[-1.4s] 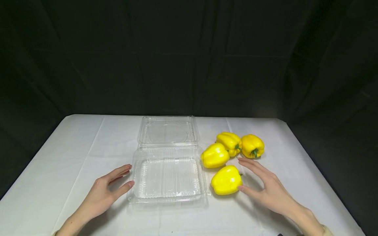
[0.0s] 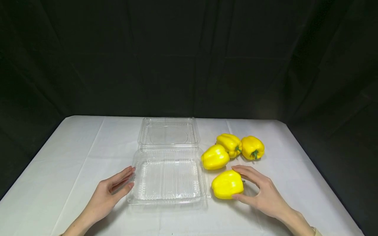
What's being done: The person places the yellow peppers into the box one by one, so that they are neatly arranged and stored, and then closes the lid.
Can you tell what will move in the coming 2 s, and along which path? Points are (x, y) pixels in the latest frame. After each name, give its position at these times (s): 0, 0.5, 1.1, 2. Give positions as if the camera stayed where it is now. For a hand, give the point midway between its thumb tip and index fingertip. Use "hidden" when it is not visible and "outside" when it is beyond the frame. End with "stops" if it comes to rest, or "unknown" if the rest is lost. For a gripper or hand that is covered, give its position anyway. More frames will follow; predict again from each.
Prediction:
yellow bell pepper: (227, 185) (230, 182) (230, 176) (213, 169)
right hand: (237, 178) (240, 176) (241, 171) (225, 164)

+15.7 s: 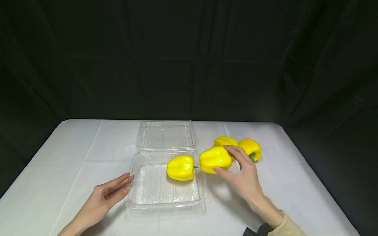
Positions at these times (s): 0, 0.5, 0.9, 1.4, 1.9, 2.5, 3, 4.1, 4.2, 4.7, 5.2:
yellow bell pepper: (215, 160) (209, 160) (204, 160) (195, 161) (191, 161) (185, 162) (177, 165) (162, 167) (161, 167) (155, 167) (150, 169)
right hand: (224, 156) (218, 155) (214, 155) (204, 157) (200, 157) (195, 159) (187, 160) (173, 163) (172, 163) (166, 162) (161, 162)

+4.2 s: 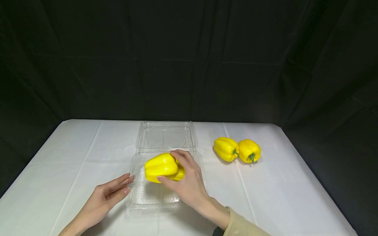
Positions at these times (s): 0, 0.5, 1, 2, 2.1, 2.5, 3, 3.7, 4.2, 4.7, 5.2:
yellow bell pepper: (161, 168) (155, 167) (150, 169) stops
right hand: (172, 163) (166, 162) (161, 163) (162, 165) (162, 165) (163, 165) (164, 164) (164, 163) (165, 163) (173, 164) (181, 165)

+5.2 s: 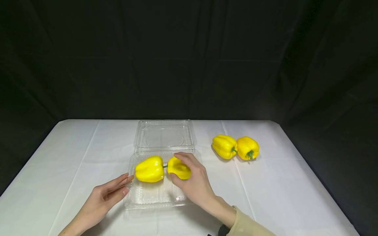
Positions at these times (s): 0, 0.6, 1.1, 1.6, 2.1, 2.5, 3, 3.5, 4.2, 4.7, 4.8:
right hand: (180, 163) (191, 162) (198, 163) (203, 162) (210, 162) (217, 159) (223, 156) (230, 151) (237, 148) (242, 146) (244, 146)

